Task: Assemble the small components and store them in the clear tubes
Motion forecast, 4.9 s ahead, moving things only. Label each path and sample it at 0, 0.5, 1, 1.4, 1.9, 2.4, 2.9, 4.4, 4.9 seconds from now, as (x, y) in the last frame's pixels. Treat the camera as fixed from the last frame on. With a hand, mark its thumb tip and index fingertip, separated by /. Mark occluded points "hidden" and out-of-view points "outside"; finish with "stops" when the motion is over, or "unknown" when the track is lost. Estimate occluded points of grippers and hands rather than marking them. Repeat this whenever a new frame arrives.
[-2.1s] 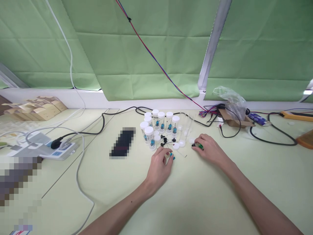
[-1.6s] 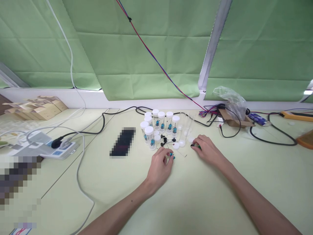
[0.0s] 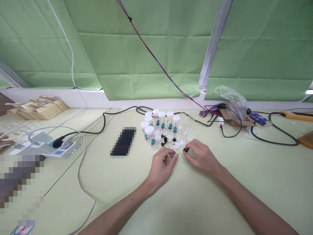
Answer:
small black plastic cap: (186, 150) (182, 157) (181, 158) (179, 157) (177, 157) (179, 153) (178, 154) (179, 156) (179, 156)
right hand: (187, 151)/(185, 151) (182, 158)/(181, 159) (181, 158)/(180, 161) (180, 158)/(177, 157) (179, 161)/(174, 156) (181, 155)/(177, 153) (181, 157)/(176, 154) (183, 160)/(180, 157) (183, 160)/(180, 156)

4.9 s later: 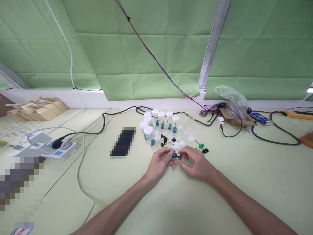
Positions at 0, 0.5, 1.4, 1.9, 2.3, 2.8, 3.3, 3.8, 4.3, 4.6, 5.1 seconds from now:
right hand: (182, 160)/(179, 157) (182, 159)/(179, 155) (181, 156)/(177, 152) (181, 155)/(179, 151) (181, 152)/(178, 153) (181, 150)/(180, 157) (180, 153)/(178, 155) (180, 150)/(181, 162) (181, 149)/(180, 164) (180, 150)/(181, 160) (179, 155)/(176, 152)

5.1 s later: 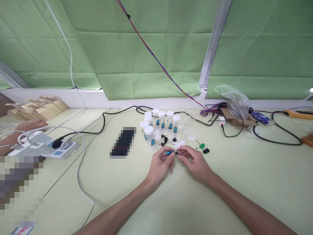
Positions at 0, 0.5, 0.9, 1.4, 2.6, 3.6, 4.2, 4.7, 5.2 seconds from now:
blue metal component with thin stem: (169, 153) (170, 153) (172, 155) (170, 154) (170, 154) (176, 149) (175, 154) (171, 155) (170, 153)
right hand: (179, 156)/(177, 152) (180, 154)/(178, 155) (181, 152)/(186, 163) (180, 153)/(179, 156) (178, 156)/(178, 158) (183, 151)/(182, 151) (180, 154)/(179, 157) (179, 153)/(180, 164) (178, 156)/(177, 156)

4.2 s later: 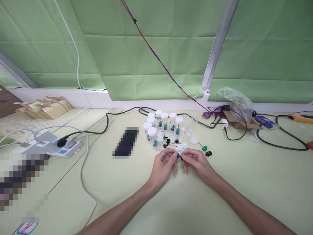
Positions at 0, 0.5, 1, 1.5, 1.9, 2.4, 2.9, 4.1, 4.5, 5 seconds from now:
right hand: (183, 156)/(182, 159) (182, 154)/(182, 165) (181, 157)/(180, 158) (181, 158)/(181, 159) (181, 157)/(180, 161) (183, 154)/(184, 167) (183, 153)/(183, 161) (182, 154)/(181, 158) (181, 157)/(182, 158) (183, 154)/(186, 167)

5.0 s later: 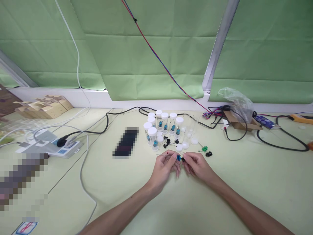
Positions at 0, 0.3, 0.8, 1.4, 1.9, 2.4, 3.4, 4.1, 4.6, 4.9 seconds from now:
right hand: (183, 154)/(187, 167) (184, 153)/(186, 168) (181, 158)/(182, 157) (183, 154)/(187, 167) (181, 159)/(180, 157) (181, 158)/(183, 165) (181, 159)/(181, 163) (181, 158)/(181, 158) (181, 160)/(181, 158) (182, 158)/(184, 166)

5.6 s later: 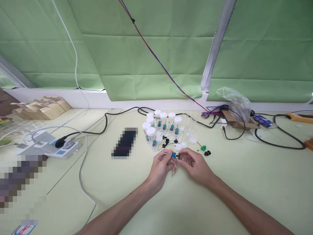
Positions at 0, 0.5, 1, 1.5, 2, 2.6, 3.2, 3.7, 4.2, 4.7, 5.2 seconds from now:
left hand: (173, 151)/(174, 155) (176, 152)/(176, 157) (173, 151)/(174, 155) (175, 152)/(176, 157) (174, 151)/(174, 156) (176, 153)/(177, 159) (175, 152)/(175, 158) (177, 154)/(178, 159) (175, 152)/(175, 157) (177, 154)/(179, 159) (175, 152)/(175, 157)
right hand: (179, 160)/(179, 156) (181, 157)/(185, 167) (179, 159)/(180, 157) (181, 157)/(184, 166) (179, 160)/(179, 156) (182, 156)/(186, 168) (179, 160)/(179, 159) (182, 155)/(186, 169) (180, 159)/(179, 158) (182, 155)/(185, 168) (181, 157)/(180, 156)

